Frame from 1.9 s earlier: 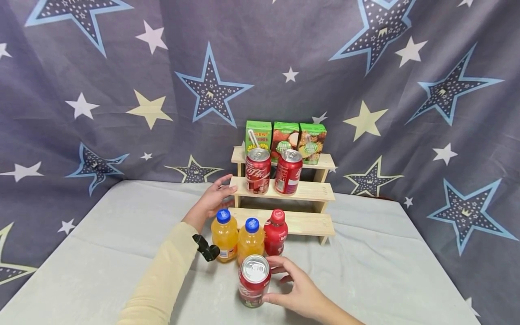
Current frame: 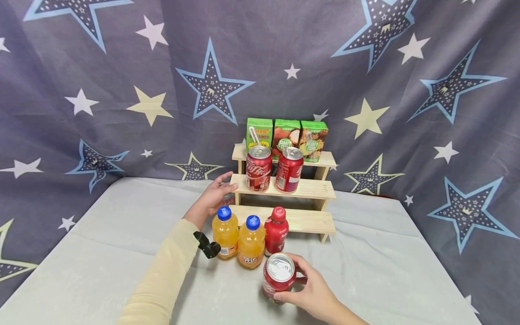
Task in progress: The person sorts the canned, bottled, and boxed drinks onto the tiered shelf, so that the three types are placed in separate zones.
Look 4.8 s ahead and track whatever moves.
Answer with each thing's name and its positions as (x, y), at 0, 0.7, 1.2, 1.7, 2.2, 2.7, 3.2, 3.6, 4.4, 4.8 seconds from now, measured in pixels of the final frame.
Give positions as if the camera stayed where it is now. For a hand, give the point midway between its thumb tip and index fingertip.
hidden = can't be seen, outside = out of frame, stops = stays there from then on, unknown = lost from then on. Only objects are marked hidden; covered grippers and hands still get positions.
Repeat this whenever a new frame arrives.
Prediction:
red cola can: (279, 277) (300, 267) (312, 257) (318, 247) (325, 232) (327, 219) (332, 204) (333, 195) (330, 182) (327, 177)
right hand: (272, 272) (295, 263) (307, 253) (313, 243) (320, 227) (322, 213) (328, 199) (328, 189) (326, 177) (323, 171)

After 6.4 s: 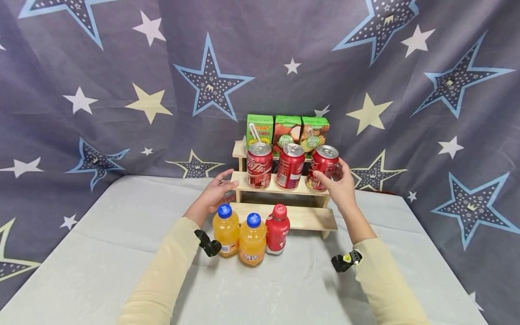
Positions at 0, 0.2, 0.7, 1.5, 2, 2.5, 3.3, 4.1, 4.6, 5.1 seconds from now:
red bottle with red cap: (277, 229) (277, 229) (277, 229) (277, 229) (277, 229) (277, 229) (278, 229) (280, 230) (284, 229) (287, 222)
right hand: (321, 164) (322, 164) (324, 173) (304, 206) (286, 223) (275, 227) (273, 224) (276, 225) (281, 224) (283, 218)

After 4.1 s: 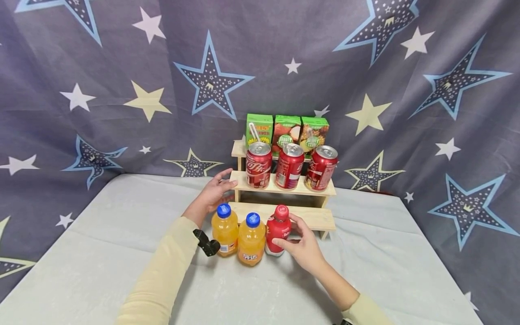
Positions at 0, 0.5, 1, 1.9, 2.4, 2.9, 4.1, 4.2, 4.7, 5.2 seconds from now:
red bottle with red cap: (279, 230) (282, 229) (286, 222) (276, 204) (271, 199) (268, 198) (260, 195) stops
right hand: (275, 225) (280, 224) (283, 218) (274, 200) (269, 195) (265, 194) (257, 191) stops

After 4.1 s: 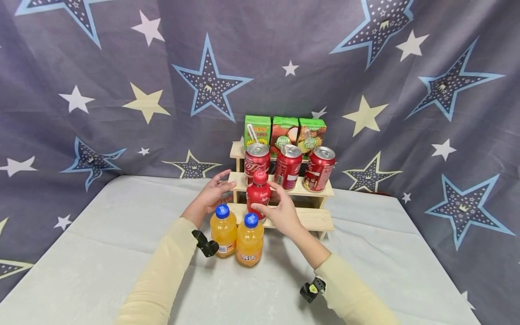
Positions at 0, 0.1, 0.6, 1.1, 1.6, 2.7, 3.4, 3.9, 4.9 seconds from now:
orange drink bottle with blue cap: (249, 240) (249, 240) (249, 240) (249, 240) (249, 240) (250, 240) (260, 241) (277, 232) (288, 204)
right hand: (255, 192) (255, 192) (252, 191) (256, 192) (264, 204) (246, 230) (257, 230) (274, 223) (287, 196)

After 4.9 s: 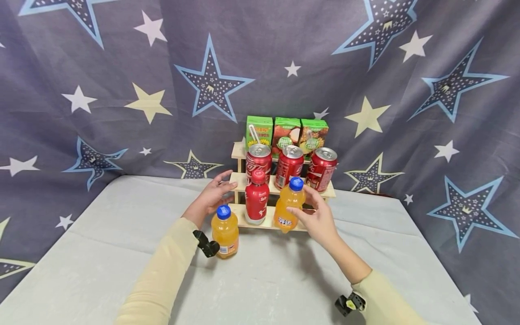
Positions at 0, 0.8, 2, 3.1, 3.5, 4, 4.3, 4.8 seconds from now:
orange drink bottle with blue cap: (225, 232) (225, 232) (225, 232) (225, 232) (225, 232) (225, 232) (226, 233) (236, 238)
right hand: (288, 196) (286, 190) (293, 198) (232, 223) (224, 224) (220, 224) (221, 224) (231, 229)

